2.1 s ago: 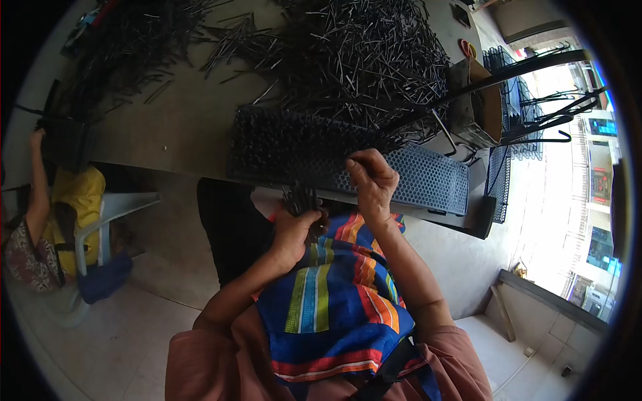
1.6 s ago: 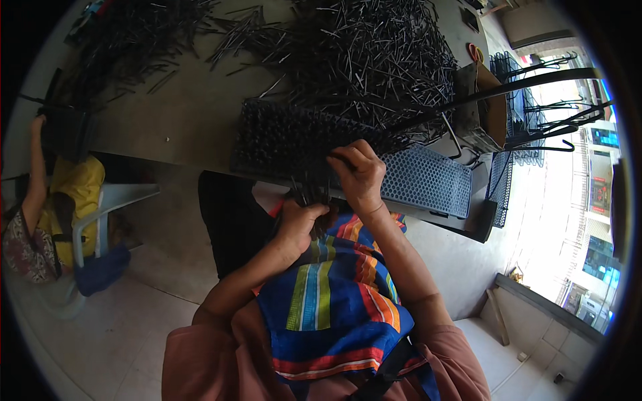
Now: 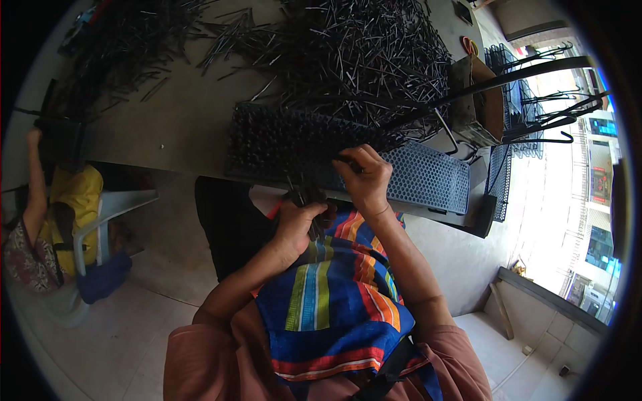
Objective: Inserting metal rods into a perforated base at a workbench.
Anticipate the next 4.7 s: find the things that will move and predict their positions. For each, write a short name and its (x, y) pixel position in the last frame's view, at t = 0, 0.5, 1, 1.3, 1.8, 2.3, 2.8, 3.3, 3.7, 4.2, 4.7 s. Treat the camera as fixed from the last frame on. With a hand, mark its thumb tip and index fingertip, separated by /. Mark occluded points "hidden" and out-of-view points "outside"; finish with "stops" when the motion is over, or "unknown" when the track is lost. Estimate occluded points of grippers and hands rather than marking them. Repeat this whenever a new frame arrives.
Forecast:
bundle of thin dark metal rods: (306, 197) (309, 197) (314, 197) (314, 195) (317, 192) (317, 193) (319, 196) (317, 197) (317, 197) (333, 201) (320, 195)
left hand: (324, 203)/(326, 198) (332, 206)/(333, 195) (335, 204)/(337, 196) (334, 204)/(336, 196) (334, 199)/(337, 195) (333, 202)/(335, 196) (333, 204)/(336, 197) (332, 204)/(334, 196) (333, 203)/(334, 195) (348, 209)/(353, 202) (338, 201)/(342, 196)
right hand: (344, 159)/(346, 155) (333, 192)/(336, 186) (341, 185)/(342, 186) (355, 177)/(356, 177) (371, 157)/(373, 155) (366, 162)/(369, 159) (354, 161)/(355, 156) (351, 167)/(350, 161) (355, 167)/(357, 161) (352, 186)/(351, 186) (364, 181)/(364, 181)

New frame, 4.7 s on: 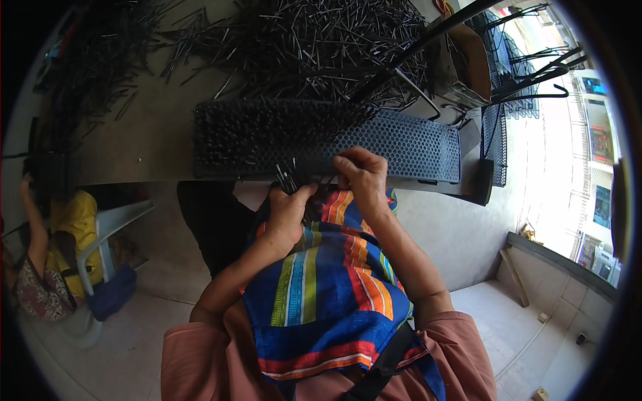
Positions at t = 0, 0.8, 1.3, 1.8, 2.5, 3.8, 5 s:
bundle of thin dark metal rods: (294, 181) (299, 185) (296, 184) (292, 189) (290, 190) (273, 194) (274, 194)
left hand: (313, 186)/(317, 180) (315, 189)/(315, 182) (312, 187)/(315, 182) (310, 190)/(313, 186) (306, 193)/(310, 189) (289, 195)/(292, 189) (289, 195)/(291, 188)
right hand: (338, 161)/(337, 160) (336, 148)/(336, 141) (333, 145)/(332, 133) (336, 159)/(330, 134) (335, 142)/(336, 136) (287, 146)/(284, 139) (280, 144)/(279, 135)

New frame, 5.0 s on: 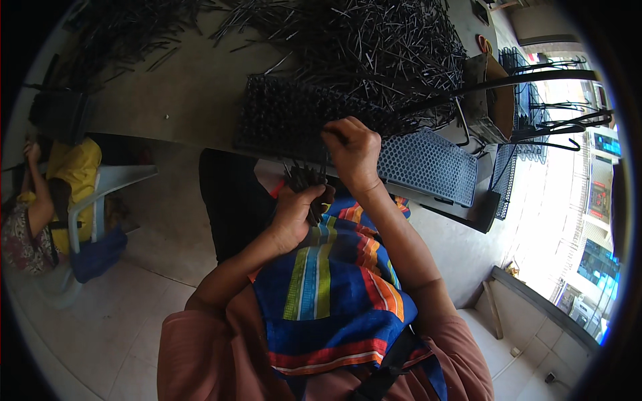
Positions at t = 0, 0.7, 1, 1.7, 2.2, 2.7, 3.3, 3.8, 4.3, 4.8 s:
right hand: (328, 135)/(330, 126) (331, 142)/(336, 136) (339, 168)/(339, 165) (352, 144)/(353, 137) (341, 168)/(339, 160) (341, 136)/(342, 128) (336, 136)/(338, 131) (337, 138)/(343, 136) (339, 172)/(340, 162) (352, 136)/(356, 129)

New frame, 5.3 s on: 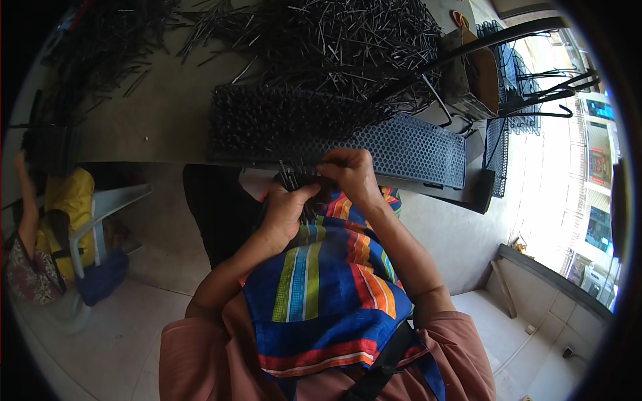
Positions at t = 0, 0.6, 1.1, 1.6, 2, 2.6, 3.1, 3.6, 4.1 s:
right hand: (319, 171)/(320, 164) (341, 136)/(343, 131) (335, 138)/(336, 132) (323, 137)/(323, 130) (324, 172)/(325, 169) (351, 142)/(356, 136) (340, 170)/(343, 164) (340, 140)/(343, 133) (338, 151)/(342, 145)

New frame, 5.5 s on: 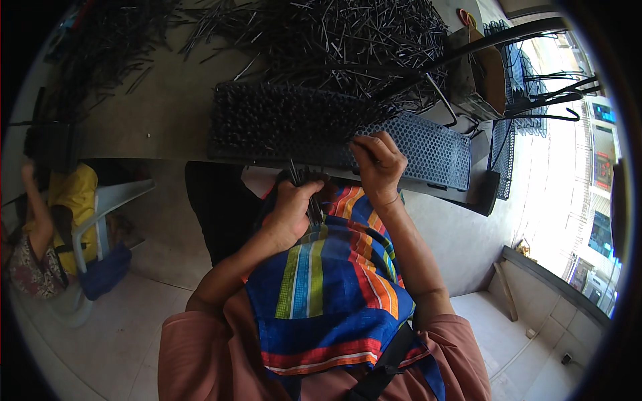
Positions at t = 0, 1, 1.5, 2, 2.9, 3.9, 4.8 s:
bundle of thin dark metal rods: (306, 182) (289, 150) (293, 136) (307, 148) (285, 178) (285, 179) (276, 180)
left hand: (319, 180)/(325, 176) (303, 138)/(310, 132) (307, 121)/(314, 116) (326, 154)/(328, 149) (299, 178)/(304, 176) (296, 185)/(298, 178) (290, 180)/(293, 173)
right hand: (355, 146)/(357, 141) (354, 138)/(352, 125) (354, 151)/(357, 128) (336, 138)/(328, 131) (321, 153)/(321, 149) (294, 133)/(296, 126) (289, 145)/(289, 136)

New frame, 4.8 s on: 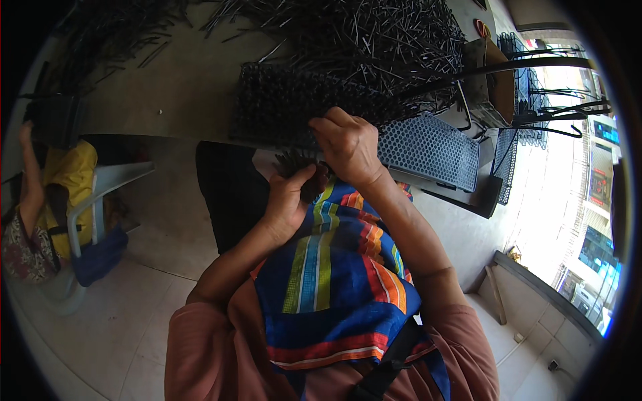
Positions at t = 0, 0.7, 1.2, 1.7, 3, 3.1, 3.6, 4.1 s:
bundle of thin dark metal rods: (298, 166) (310, 165) (307, 168) (308, 166) (315, 167) stops
left hand: (314, 167)/(315, 161) (324, 171)/(325, 164) (322, 170)/(324, 165) (323, 169)/(327, 164) (328, 173)/(329, 167) stops
right hand: (318, 133)/(319, 123) (347, 126)/(348, 121) (335, 131)/(337, 123) (337, 138)/(340, 130) (360, 124)/(363, 120) (357, 125)/(361, 119) (345, 152)/(349, 140) (365, 131)/(370, 128)

